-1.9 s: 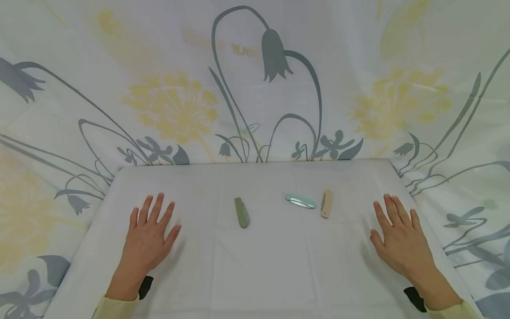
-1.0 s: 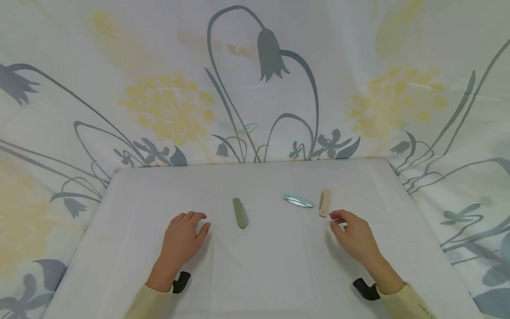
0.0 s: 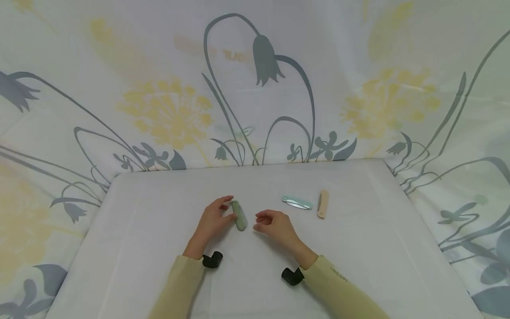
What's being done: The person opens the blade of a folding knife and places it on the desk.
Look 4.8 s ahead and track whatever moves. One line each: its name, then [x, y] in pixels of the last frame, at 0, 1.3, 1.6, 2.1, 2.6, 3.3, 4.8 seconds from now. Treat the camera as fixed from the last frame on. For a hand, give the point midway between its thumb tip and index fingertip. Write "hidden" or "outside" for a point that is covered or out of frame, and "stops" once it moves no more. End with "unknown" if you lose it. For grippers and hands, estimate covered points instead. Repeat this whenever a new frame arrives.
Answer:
olive green folding knife: [239, 215] [240, 213] [241, 212] [244, 204] [246, 205] [251, 212] [249, 217]
left hand: [237, 205] [237, 202] [237, 201] [252, 207] [255, 209] [256, 218] [248, 219]
right hand: [258, 221] [248, 219] [251, 217] [255, 213] [258, 211] [261, 218] [277, 213]

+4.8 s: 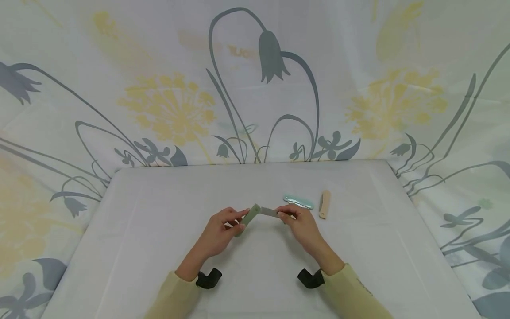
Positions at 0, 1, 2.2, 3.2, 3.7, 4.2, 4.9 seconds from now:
olive green folding knife: [250, 216] [253, 217] [260, 221] [220, 208] stops
mint blue folding knife: [299, 201] [299, 201] [299, 201] [299, 201] [297, 202] [296, 202] [289, 206]
left hand: [249, 217] [251, 221] [253, 230] [218, 214] [216, 210] [238, 204] [262, 211]
right hand: [279, 212] [284, 208] [291, 203] [310, 199] [310, 200] [307, 202] [302, 207]

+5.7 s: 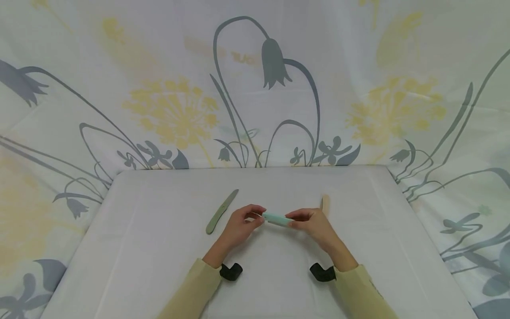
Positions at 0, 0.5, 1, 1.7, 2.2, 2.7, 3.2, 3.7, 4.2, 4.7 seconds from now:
mint blue folding knife: [277, 219] [275, 217] [278, 222] [276, 218] [275, 218] [272, 215] [262, 208] [263, 217] [269, 226] [269, 212]
left hand: [268, 214] [267, 217] [274, 227] [276, 224] [275, 224] [273, 220] [264, 209] [263, 209] [260, 215] [253, 206]
right hand: [288, 219] [288, 213] [285, 210] [282, 212] [281, 213] [283, 212] [287, 210] [285, 210] [286, 214] [294, 206]

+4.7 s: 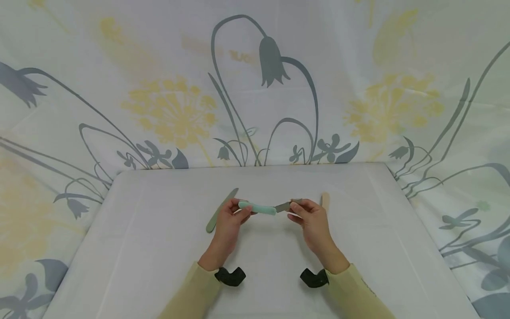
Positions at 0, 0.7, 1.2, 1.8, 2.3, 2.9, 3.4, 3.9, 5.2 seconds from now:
peach folding knife: [325, 203] [325, 203] [325, 203] [325, 203] [325, 203] [325, 203] [325, 203] hidden [307, 225]
left hand: [252, 205] [254, 208] [257, 214] [255, 223] [252, 225] [251, 225] [250, 221] [260, 211] [289, 229]
right hand: [293, 204] [299, 202] [301, 196] [293, 196] [290, 201] [291, 199] [296, 197] [319, 193] [314, 214]

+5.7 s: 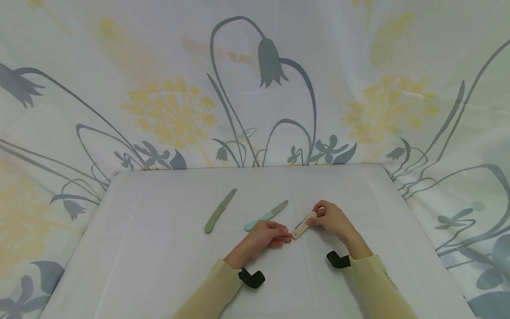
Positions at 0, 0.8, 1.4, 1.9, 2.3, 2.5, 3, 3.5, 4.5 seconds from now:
peach folding knife: [304, 226] [285, 215] [273, 216] [269, 216] [270, 220] [270, 221] [269, 224] [269, 220] [267, 210]
left hand: [290, 229] [274, 215] [265, 209] [269, 213] [271, 217] [273, 220] [272, 221] [273, 219] [259, 215]
right hand: [312, 216] [299, 215] [284, 220] [279, 223] [276, 222] [277, 223] [280, 223] [280, 220] [289, 213]

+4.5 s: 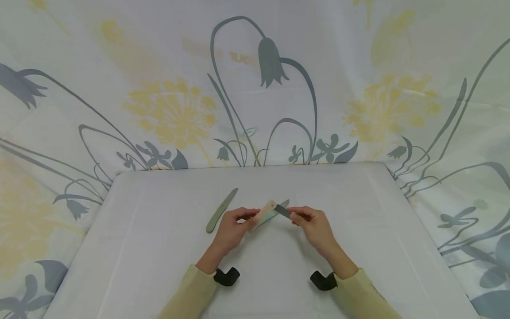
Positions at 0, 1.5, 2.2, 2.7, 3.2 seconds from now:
peach folding knife: [268, 209] [278, 223] [296, 224] stops
left hand: [261, 214] [264, 224] [282, 230] stops
right hand: [291, 212] [301, 214] [318, 208] stops

